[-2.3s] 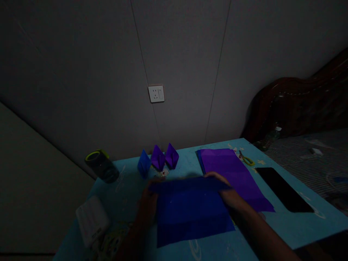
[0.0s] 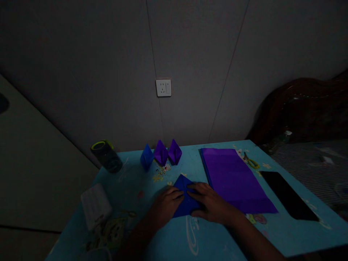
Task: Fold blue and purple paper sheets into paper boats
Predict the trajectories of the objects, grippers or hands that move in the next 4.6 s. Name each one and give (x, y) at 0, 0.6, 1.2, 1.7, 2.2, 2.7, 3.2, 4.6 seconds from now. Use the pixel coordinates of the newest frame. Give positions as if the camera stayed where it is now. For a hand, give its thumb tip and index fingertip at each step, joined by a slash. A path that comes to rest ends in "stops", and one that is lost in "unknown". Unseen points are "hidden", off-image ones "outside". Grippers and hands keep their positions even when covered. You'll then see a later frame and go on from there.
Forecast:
blue folding paper: (185, 196) (185, 197) (185, 197) (186, 196) (187, 193) (184, 188) (188, 178) (191, 187)
left hand: (181, 202)/(187, 199) (177, 205)/(184, 199) (175, 197)/(181, 187) (176, 196)/(177, 177) (178, 192)/(178, 192) (175, 189)/(174, 191) (167, 180)/(163, 171) (165, 183)/(169, 174)
right hand: (192, 218)/(185, 193) (193, 197)/(187, 194) (193, 191)/(190, 182) (197, 192)/(194, 180) (206, 180)/(208, 169) (202, 183)/(199, 182) (208, 176)/(206, 185) (208, 178)/(205, 177)

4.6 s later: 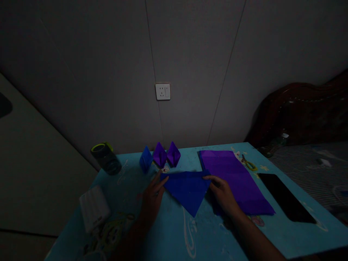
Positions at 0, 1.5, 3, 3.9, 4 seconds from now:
blue folding paper: (189, 189) (184, 175) (180, 178) (186, 187) (186, 186)
left hand: (163, 186)/(168, 177) (165, 182)/(166, 180) (182, 200)/(188, 189) (181, 194)/(179, 185) (181, 193)/(179, 185)
right hand: (205, 180)/(202, 179) (206, 178)/(205, 176) (191, 191)/(185, 190) (203, 183)/(201, 173) (203, 184)/(201, 173)

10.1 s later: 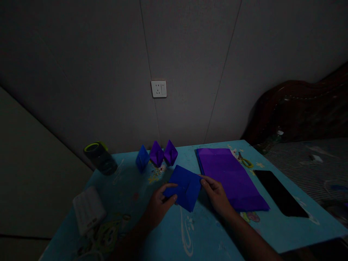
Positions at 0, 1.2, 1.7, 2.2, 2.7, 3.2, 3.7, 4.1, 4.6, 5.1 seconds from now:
blue folding paper: (184, 187) (186, 190) (180, 183) (185, 190) (185, 188) (185, 197) (182, 196) (185, 194) (185, 190) (180, 193)
left hand: (178, 196)/(176, 187) (174, 192)/(175, 182) (168, 186)/(169, 188) (170, 193)/(177, 191) (170, 190)/(174, 185) (173, 190)/(173, 188) (169, 189)/(170, 188) (174, 193)/(174, 188) (175, 189)/(176, 190) (175, 191)/(172, 175)
right hand: (201, 181)/(195, 179) (200, 183)/(202, 178) (198, 185)/(198, 174) (206, 187)/(195, 184) (196, 185)/(193, 171) (197, 188)/(193, 189) (194, 200)/(187, 189) (195, 191)/(190, 186) (195, 188)/(195, 195) (186, 204)/(185, 199)

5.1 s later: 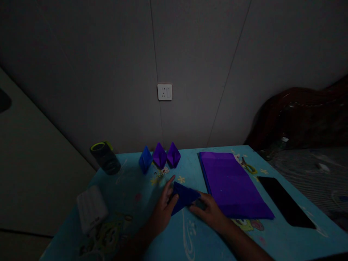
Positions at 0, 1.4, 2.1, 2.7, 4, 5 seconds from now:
blue folding paper: (183, 196) (186, 196) (183, 196) (186, 207) (187, 190) (187, 199)
left hand: (178, 194)/(175, 178) (178, 199)/(178, 180) (182, 201)/(181, 187) (179, 204)/(178, 194) (179, 199)/(179, 195) (182, 199)/(180, 190)
right hand: (189, 207)/(187, 203) (199, 195)/(189, 194) (189, 203)/(188, 194) (188, 206)/(187, 199) (196, 195)/(199, 176) (190, 194)/(192, 196)

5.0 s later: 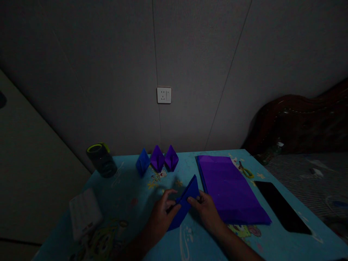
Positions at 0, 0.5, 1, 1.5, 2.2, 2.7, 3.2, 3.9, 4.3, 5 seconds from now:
blue folding paper: (184, 204) (185, 208) (182, 198) (176, 197) (180, 198) (177, 197) (174, 187) (188, 159) (188, 159) (191, 158)
left hand: (179, 204)/(177, 195) (183, 208)/(184, 223) unknown
right hand: (187, 198)/(189, 201) (195, 202)/(191, 217) (193, 196)/(183, 201) (185, 206)/(179, 197) (186, 204)/(181, 204) (183, 211)/(180, 195) (181, 215)/(179, 210) (192, 171)/(190, 173) (192, 173)/(190, 169) (198, 174)/(195, 174)

